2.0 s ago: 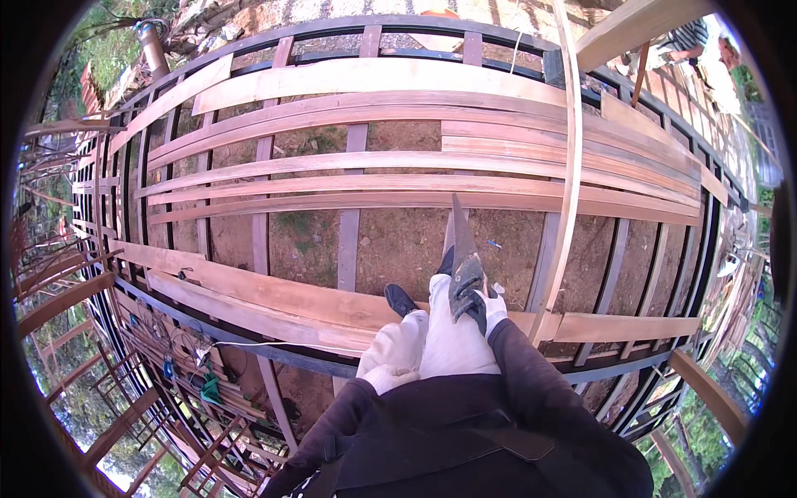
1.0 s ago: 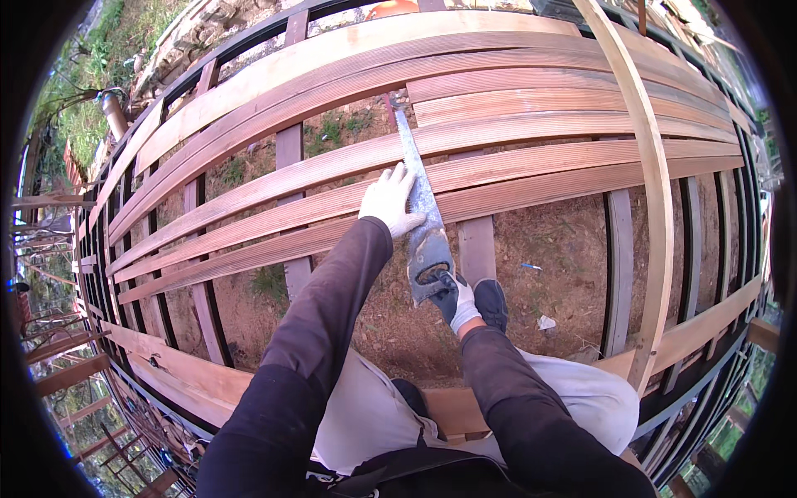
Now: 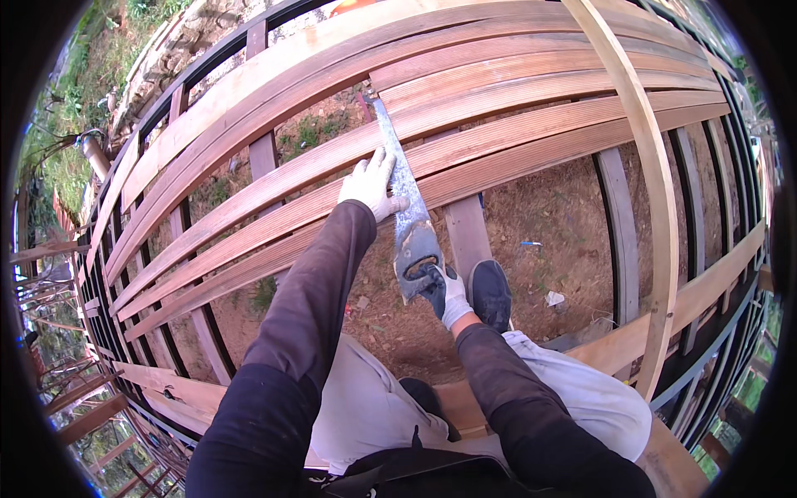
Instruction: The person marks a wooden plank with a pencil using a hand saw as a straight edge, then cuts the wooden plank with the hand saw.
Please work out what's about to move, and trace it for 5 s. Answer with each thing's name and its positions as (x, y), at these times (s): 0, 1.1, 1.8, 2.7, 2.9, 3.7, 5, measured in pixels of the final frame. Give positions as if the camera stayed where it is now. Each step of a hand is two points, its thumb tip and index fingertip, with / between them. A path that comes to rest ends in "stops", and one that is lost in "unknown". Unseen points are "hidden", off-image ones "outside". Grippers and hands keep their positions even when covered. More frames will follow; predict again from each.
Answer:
hand saw: (410, 209) (406, 213) (403, 208) (409, 203) (408, 203) (407, 202) (376, 130)
green pencil: hidden hidden hidden (400, 120) (397, 121) (417, 180) hidden
right hand: (428, 265)/(428, 260) (424, 268)/(424, 262) (469, 227)/(466, 211) (396, 116)/(401, 112) (393, 115)/(396, 114) (417, 182)/(418, 176) (402, 172)/(408, 154)

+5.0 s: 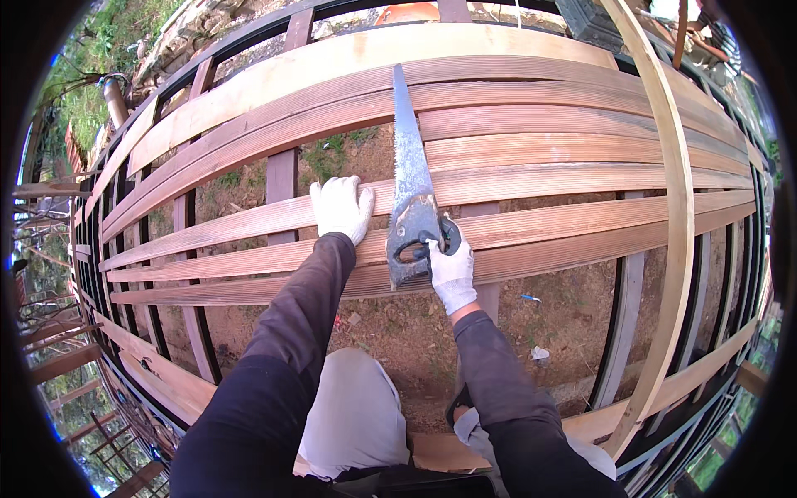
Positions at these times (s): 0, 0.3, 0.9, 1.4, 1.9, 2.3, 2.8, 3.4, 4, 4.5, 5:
hand saw: (412, 187) (410, 149) (409, 138) (406, 146) (403, 147) (405, 148) (409, 147) (409, 145) (408, 146) (400, 152) (383, 181)
green pencil: hidden (445, 183) (448, 178) (443, 178) (438, 179) (440, 179) (424, 81) (417, 71) (479, 135) (530, 200) (544, 195)
left hand: (369, 192)/(356, 180) (370, 202)/(357, 186) (371, 201)/(358, 182) (407, 128)/(400, 83) (404, 128)/(400, 82) unknown
right hand: (429, 240)/(439, 220) (423, 207)/(437, 183) (426, 197)/(440, 181) (418, 193)/(433, 179) (415, 197)/(429, 183) (423, 197)/(433, 183) (428, 87)/(426, 77) (415, 72)/(419, 72) (426, 137)/(432, 134) (519, 226)/(525, 192) (527, 218)/(538, 187)

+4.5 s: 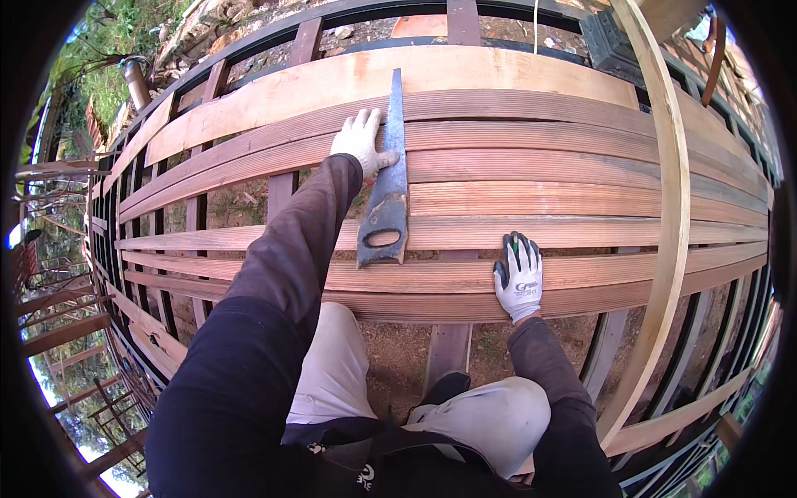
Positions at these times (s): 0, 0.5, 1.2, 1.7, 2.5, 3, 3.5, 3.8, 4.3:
hand saw: (391, 184) (368, 217) (289, 323) (294, 335) (304, 335) (304, 342) (297, 327) (276, 318) (278, 355)
green pencil: (513, 245) (529, 240) (479, 231) hidden hidden hidden hidden hidden hidden
left hand: (393, 155)/(374, 114) (365, 216)/(364, 216) (298, 354)/(300, 340) (304, 359)/(313, 348) (311, 367)/(318, 356) (309, 370)/(315, 358) (305, 362)/(309, 340) (280, 331)/(284, 322) (276, 343)/(286, 333)
right hand: (499, 268)/(508, 237) (508, 261)/(523, 233) (475, 256)/(470, 224) unknown

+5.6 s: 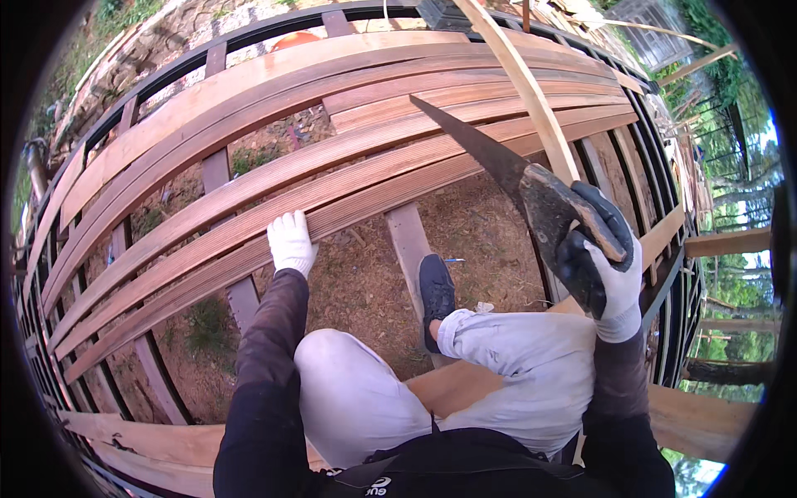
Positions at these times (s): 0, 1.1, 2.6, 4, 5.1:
hand saw: (529, 193) (471, 255) (331, 213) (345, 191) (346, 195)
long grooved reddish-brown plank: (349, 212) (359, 247) (339, 261) (354, 255) (343, 259)
left hand: (313, 244)/(298, 213) (332, 287)/(323, 258) (316, 297)/(299, 263) (362, 242)/(350, 230) (325, 253)/(310, 246)
right hand: (580, 241)/(581, 191) (526, 290)/(516, 243) (343, 260)/(342, 197) (351, 232)/(349, 172) (343, 211)/(342, 169)

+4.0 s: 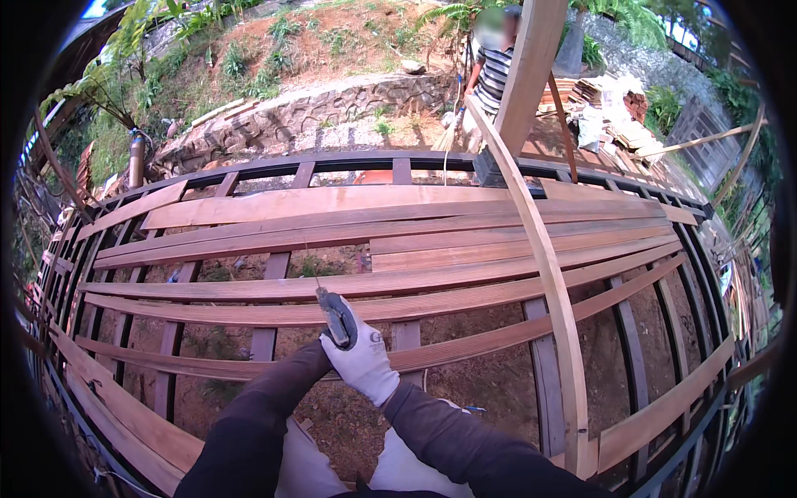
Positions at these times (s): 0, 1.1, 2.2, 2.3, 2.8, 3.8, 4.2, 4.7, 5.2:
hand saw: (330, 309) (337, 313) (371, 329) (387, 357) (364, 391) (363, 378) stops
left hand: (364, 358)/(360, 347) (332, 355)/(325, 346) (308, 333)/(305, 326) (308, 366)/(304, 344) (309, 365)/(300, 358) (310, 364)/(301, 358) (309, 363)/(300, 359) (360, 346)/(358, 356) (361, 349)/(358, 358)
right hand: (324, 336)/(338, 298) (330, 322)/(342, 295) (384, 340)/(393, 313) (400, 381)/(410, 349) (379, 421)/(391, 396) (374, 405)/(386, 384) (371, 412)/(384, 390) (367, 418)/(381, 394) (368, 410)/(381, 388)

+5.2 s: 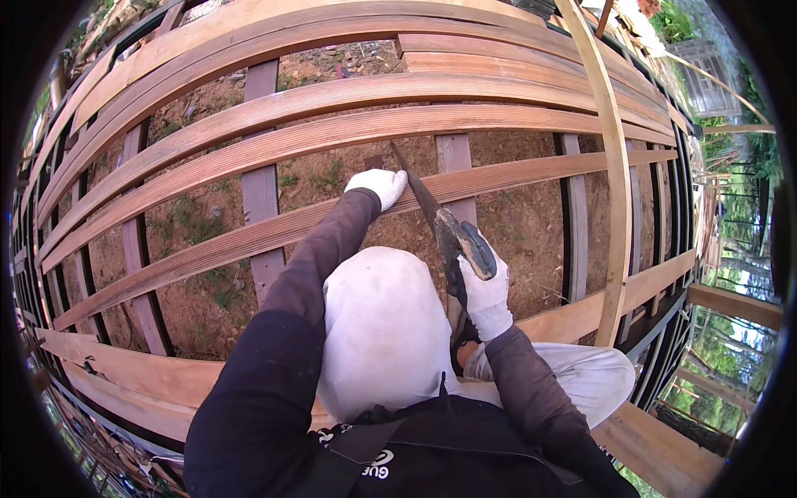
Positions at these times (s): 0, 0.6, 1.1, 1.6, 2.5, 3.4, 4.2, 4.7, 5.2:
hand saw: (438, 220) (440, 229) (440, 224) (434, 217) (430, 194) (424, 195) (448, 236) (444, 241) (441, 231)
long grooved reddish-brown plank: (401, 198) (404, 198) (404, 197) (404, 198) (393, 202) (385, 204) stops
left hand: (404, 174)/(392, 187) (404, 173)/(391, 187) (404, 173)/(391, 186) (404, 173)/(391, 186) (345, 236)/(324, 195) (346, 234)/(322, 205) (338, 236)/(319, 205) stops
right hand: (458, 262)/(469, 229) (459, 272)/(472, 238) (457, 260)/(467, 229) (451, 256)/(461, 226) (436, 226)/(444, 201) (432, 220)/(442, 200) (466, 277)/(475, 246) (462, 284)/(471, 247) (464, 273)/(473, 241)

